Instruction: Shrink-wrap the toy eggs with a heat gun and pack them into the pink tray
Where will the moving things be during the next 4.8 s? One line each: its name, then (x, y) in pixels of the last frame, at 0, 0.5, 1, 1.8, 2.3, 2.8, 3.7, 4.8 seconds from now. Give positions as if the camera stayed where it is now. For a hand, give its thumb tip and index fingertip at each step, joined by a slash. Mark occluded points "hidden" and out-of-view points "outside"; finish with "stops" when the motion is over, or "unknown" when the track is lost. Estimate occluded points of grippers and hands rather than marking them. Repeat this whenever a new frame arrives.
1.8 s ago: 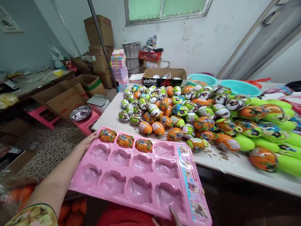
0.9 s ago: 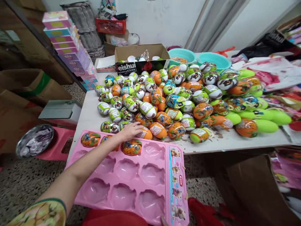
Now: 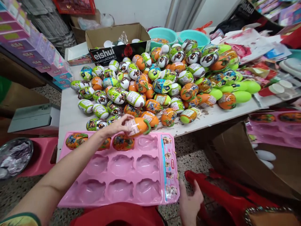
pink plastic tray: (120, 169) (120, 169) (120, 169) (127, 165) (126, 166) (121, 163) (116, 164) (113, 160)
orange toy egg: (138, 127) (152, 139) (148, 139) (140, 138) stops
green and white toy egg: (113, 120) (113, 120) (113, 120) (116, 120) (64, 145) (68, 161) (59, 141) (59, 141)
green and white toy egg: (96, 125) (96, 125) (96, 125) (96, 125) (96, 125) (96, 125) (96, 120) (86, 151)
left hand: (133, 130)/(137, 119) (149, 150)/(151, 132) (145, 137)/(144, 133) (121, 122)/(118, 116) (64, 155)/(68, 133) (71, 160)/(72, 151) (99, 128)/(102, 115) (93, 158)/(101, 148)
right hand: (179, 177)/(193, 177) (151, 142)/(157, 132) (150, 142)/(154, 132) (155, 145)/(156, 133) (116, 152)/(114, 142) (78, 162)/(80, 153) (108, 175)/(112, 160) (102, 168)/(106, 161)

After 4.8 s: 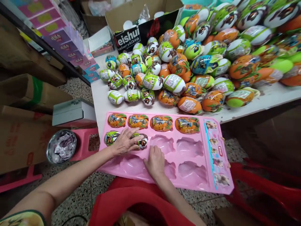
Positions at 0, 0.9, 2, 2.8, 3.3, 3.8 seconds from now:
pink plastic tray: (162, 151) (159, 145) (161, 148) (154, 143) (160, 142) hidden
green and white toy egg: (139, 141) (130, 133) stops
green and white toy egg: (115, 97) (107, 99) (153, 141) (152, 132) stops
green and white toy egg: (152, 82) (152, 82) (152, 82) (154, 81) (179, 137) (183, 143)
left hand: (139, 148)/(145, 139) (117, 101)/(109, 91) (164, 147)/(165, 143) (158, 103)/(163, 88) (177, 143)/(183, 123) (186, 154)/(195, 143)
right hand: (148, 158)/(150, 151) (146, 147)/(153, 136) (168, 156)/(168, 150) (158, 152)/(162, 143) (195, 136)/(187, 128) unknown

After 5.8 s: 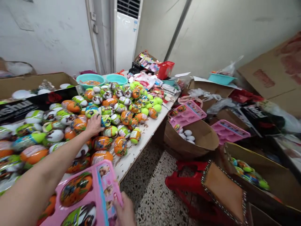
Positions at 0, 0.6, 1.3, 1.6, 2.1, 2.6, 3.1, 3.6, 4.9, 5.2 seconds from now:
pink plastic tray: (78, 204) outside outside outside outside outside outside outside outside outside
blue and green toy egg: (92, 114) hidden hidden hidden hidden hidden outside outside hidden hidden
right hand: (115, 199)/(117, 202) outside/(93, 209) unknown

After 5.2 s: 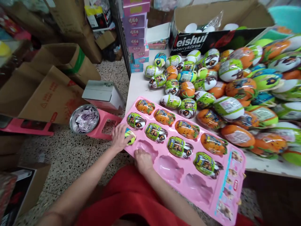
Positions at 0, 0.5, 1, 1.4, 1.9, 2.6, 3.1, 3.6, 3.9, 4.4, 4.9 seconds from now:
pink plastic tray: (179, 154) (178, 155) (176, 153) (167, 146) (174, 152) (173, 157) (179, 158) (179, 158) (179, 158) (185, 160) (171, 152)
orange toy egg: (187, 129) (187, 129) (187, 129) (187, 129) (187, 129) (187, 129) (187, 129) (192, 135) (193, 134) (218, 72) (227, 50)
orange toy egg: (214, 144) (214, 144) (214, 144) (214, 144) (214, 144) (216, 149) (215, 138) (250, 111) (243, 70) stops
green and white toy egg: (180, 148) (180, 148) (180, 148) (180, 148) (180, 148) (180, 148) (180, 148) (180, 148) (180, 148) (180, 148) (182, 156)
green and white toy egg: (208, 165) (208, 165) (208, 165) (220, 168) (220, 133) (232, 109) stops
blue and green toy egg: (129, 136) (129, 139) (158, 116) (203, 75) stops
left hand: (130, 133)/(128, 125) (133, 143)/(130, 130) (163, 126)/(171, 108) (231, 177)/(238, 163) (245, 115)/(247, 116) (239, 158)/(234, 152) (237, 129)/(240, 115) (196, 146)/(202, 134) (200, 142)/(204, 134) (237, 79)/(240, 61) (192, 173)/(197, 165)
right hand: (139, 154)/(136, 154) (140, 158)/(138, 155) (209, 172)/(210, 168) (248, 173)/(234, 177) (251, 175)/(239, 182) (252, 180)/(238, 186) (221, 152)/(241, 148) (262, 117)/(298, 114) (242, 129)/(245, 122) (198, 153)/(204, 144) (184, 170)/(197, 150)

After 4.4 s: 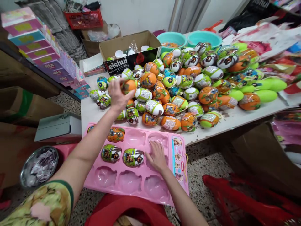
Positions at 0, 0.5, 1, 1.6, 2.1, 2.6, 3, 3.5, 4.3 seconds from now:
pink plastic tray: (134, 163) (128, 159) (130, 167) (133, 162) (134, 161) (135, 157) (137, 157) (138, 159) (140, 158)
orange toy egg: (91, 129) (91, 129) (91, 129) (91, 129) (91, 129) (91, 129) (91, 129) (98, 132) (108, 93)
orange toy egg: (116, 134) (116, 134) (116, 134) (116, 134) (116, 134) (119, 133) (109, 88) hidden hidden
orange toy egg: (129, 87) (127, 73) hidden hidden hidden hidden hidden hidden hidden
green and white toy egg: (111, 153) (111, 153) (111, 153) (109, 154) (132, 71) (134, 77) stops
green and white toy egg: (133, 158) (136, 159) (129, 80) hidden hidden hidden hidden hidden hidden
left hand: (133, 92)/(127, 82) (141, 172)/(142, 163) (130, 89)/(127, 76) (107, 148)/(110, 148) (134, 82)/(137, 77) (120, 132)/(119, 133) (109, 85)/(108, 79) (109, 129)/(108, 128) (112, 101)/(112, 92)
right hand: (145, 151)/(149, 140) (143, 171)/(148, 147) (141, 166)/(149, 146) (118, 166)/(127, 143) (122, 165)/(130, 142) (122, 146)/(129, 130) (125, 144)/(130, 129) (114, 144)/(121, 128) (116, 143)/(118, 134)

